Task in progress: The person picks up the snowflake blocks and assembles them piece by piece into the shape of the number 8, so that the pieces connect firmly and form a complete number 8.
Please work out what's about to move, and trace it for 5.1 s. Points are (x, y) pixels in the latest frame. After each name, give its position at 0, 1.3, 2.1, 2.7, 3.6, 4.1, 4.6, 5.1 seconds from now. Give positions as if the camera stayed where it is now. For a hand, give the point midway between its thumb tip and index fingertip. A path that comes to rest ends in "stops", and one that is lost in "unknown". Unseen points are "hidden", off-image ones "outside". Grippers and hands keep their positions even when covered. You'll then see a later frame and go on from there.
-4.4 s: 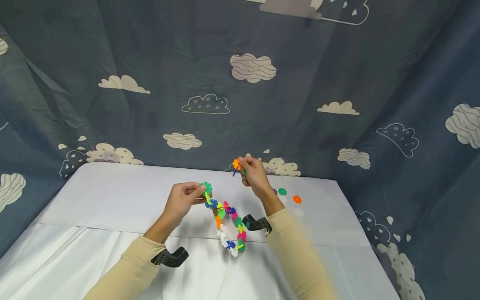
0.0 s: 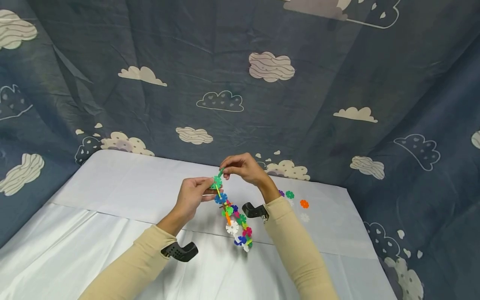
multicolored snowflake block loop with tail: (231, 214) (232, 215) (236, 217) (232, 213) (212, 205) (210, 207) (211, 224) (212, 222)
green snowflake block: (221, 172) (222, 173) (223, 177) (220, 177) (193, 176) (190, 180) (209, 190) (209, 189)
joined orange and blue snowflake blocks: (267, 211) (267, 211) (267, 211) (267, 211) (267, 211) (267, 211) (272, 208) (276, 206)
left hand: (223, 180) (224, 180) (226, 183) (224, 181) (197, 175) (198, 178) (215, 189) (215, 188)
right hand: (229, 170) (230, 171) (231, 176) (228, 176) (264, 199) (271, 211) (279, 208) (284, 215)

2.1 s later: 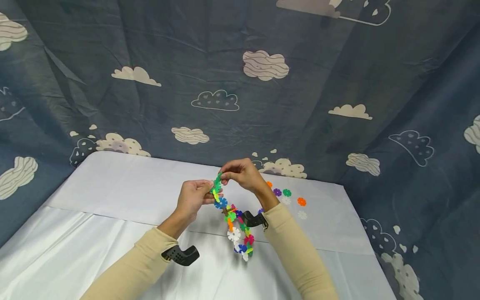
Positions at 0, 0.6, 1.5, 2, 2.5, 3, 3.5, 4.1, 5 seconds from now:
multicolored snowflake block loop with tail: (233, 217) (229, 213) (209, 204) (207, 207) (208, 223) stops
green snowflake block: (219, 177) (216, 177) (189, 176) (186, 180) (206, 189) stops
joined orange and blue snowflake blocks: (261, 212) (261, 212) (261, 212) (261, 212) (266, 208) (270, 205) (233, 187) (209, 178) (204, 178)
left hand: (222, 183) (220, 181) (193, 175) (195, 178) (212, 189) stops
right hand: (228, 175) (224, 175) (261, 197) (268, 210) (276, 207) (281, 213) (246, 198) (221, 188) (217, 187)

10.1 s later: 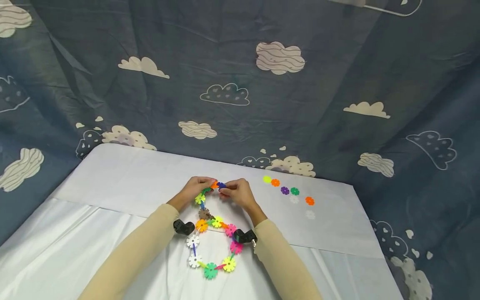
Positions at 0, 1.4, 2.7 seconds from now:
purple snowflake block: (285, 190) (277, 191) (223, 185)
right hand: (227, 189) (283, 190) (232, 185)

